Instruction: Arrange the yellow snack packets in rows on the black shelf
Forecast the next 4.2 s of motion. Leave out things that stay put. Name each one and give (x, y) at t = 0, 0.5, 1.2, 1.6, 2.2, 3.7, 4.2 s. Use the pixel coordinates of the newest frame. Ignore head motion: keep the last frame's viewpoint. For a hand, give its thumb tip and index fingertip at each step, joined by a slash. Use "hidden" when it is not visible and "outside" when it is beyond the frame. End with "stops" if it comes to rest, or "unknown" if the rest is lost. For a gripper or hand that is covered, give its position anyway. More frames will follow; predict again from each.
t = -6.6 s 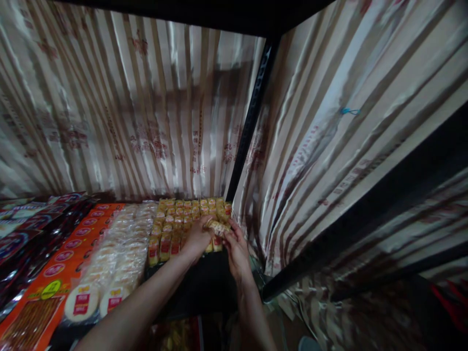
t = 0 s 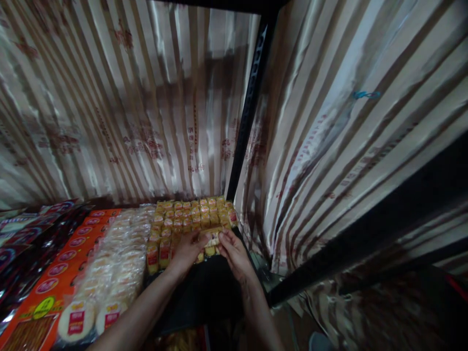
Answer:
yellow snack packet with red label: (213, 238) (231, 231) (236, 219) (241, 223) (234, 221) hidden (236, 228)
left hand: (210, 234)/(207, 236) (227, 229)/(228, 227) (231, 221)/(238, 224) (230, 219)/(232, 227) (227, 216)/(229, 215) (234, 217)/(237, 213) (233, 221)/(235, 215)
right hand: (220, 235)/(218, 232) (240, 227)/(240, 227) (243, 225)/(243, 220) (246, 224)/(246, 219) (244, 224)/(248, 219) (232, 236)/(232, 224) (236, 233)/(238, 223)

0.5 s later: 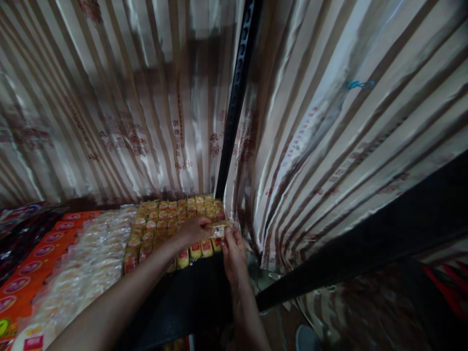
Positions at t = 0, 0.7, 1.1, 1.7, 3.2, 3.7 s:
yellow snack packet with red label: (218, 231) (224, 219) (229, 223) (222, 221) hidden (224, 228)
left hand: (213, 231)/(214, 228) (217, 222)/(224, 225) (216, 220)/(218, 228) (213, 216)/(215, 214) (222, 216)/(225, 211) (219, 221)/(222, 215)
right hand: (227, 228)/(227, 228) (230, 226)/(230, 220) (232, 225)/(234, 219) (231, 224)/(236, 218) (219, 236)/(220, 224) (223, 234)/(225, 223)

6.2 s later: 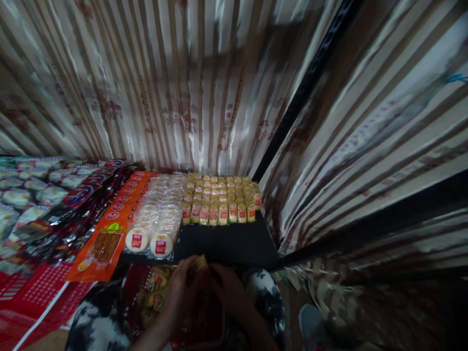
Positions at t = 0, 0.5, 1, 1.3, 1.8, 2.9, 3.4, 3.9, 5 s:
yellow snack packet with red label: (199, 264) (256, 219) (267, 204) (263, 205) hidden (261, 209) stops
yellow snack packet with red label: hidden hidden hidden hidden hidden hidden hidden (183, 293) (248, 224)
left hand: (200, 273)/(199, 260) (253, 221)/(257, 210) (264, 205)/(267, 199) (261, 203)/(261, 200) (264, 204)/(266, 201) unknown
right hand: (212, 278)/(205, 270) (253, 234)/(262, 223) (262, 224)/(266, 214) (259, 223)/(262, 213) (253, 221)/(260, 212) unknown

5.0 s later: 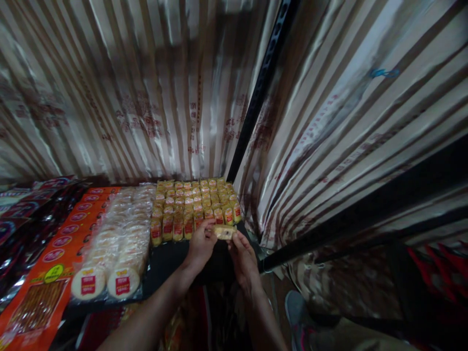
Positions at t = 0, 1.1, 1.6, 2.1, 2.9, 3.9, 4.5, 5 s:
yellow snack packet with red label: (224, 232) (226, 233) (241, 213) (240, 215) stops
yellow snack packet with red label: hidden hidden hidden hidden hidden hidden (166, 310) (217, 248)
left hand: (213, 235)/(216, 223) (220, 235)/(223, 219) (240, 218)/(247, 213) (242, 215)/(244, 214) (182, 321)/(194, 318) (163, 333)/(169, 317) (156, 321)/(158, 293) (209, 253)/(217, 237)
right hand: (234, 234)/(234, 231) (234, 241)/(236, 234) (240, 237)/(242, 223) (234, 235)/(237, 221) (219, 257)/(213, 253) (173, 317)/(164, 311) (178, 315)/(172, 306) (222, 259)/(222, 249)

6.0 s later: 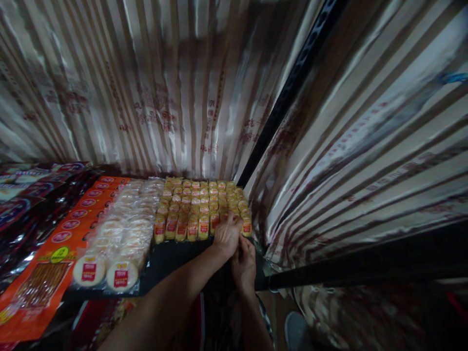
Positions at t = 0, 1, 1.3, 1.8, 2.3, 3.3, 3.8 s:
yellow snack packet with red label: hidden hidden hidden hidden (215, 254) (225, 233) (225, 233)
left hand: (238, 229)/(242, 223) (126, 330)/(135, 318) (130, 313)/(137, 306) (149, 328)/(162, 311) (209, 254)/(212, 241) (214, 244)/(219, 233) (137, 340)/(139, 338)
right hand: (238, 247)/(239, 234) (140, 331)/(131, 327) unknown

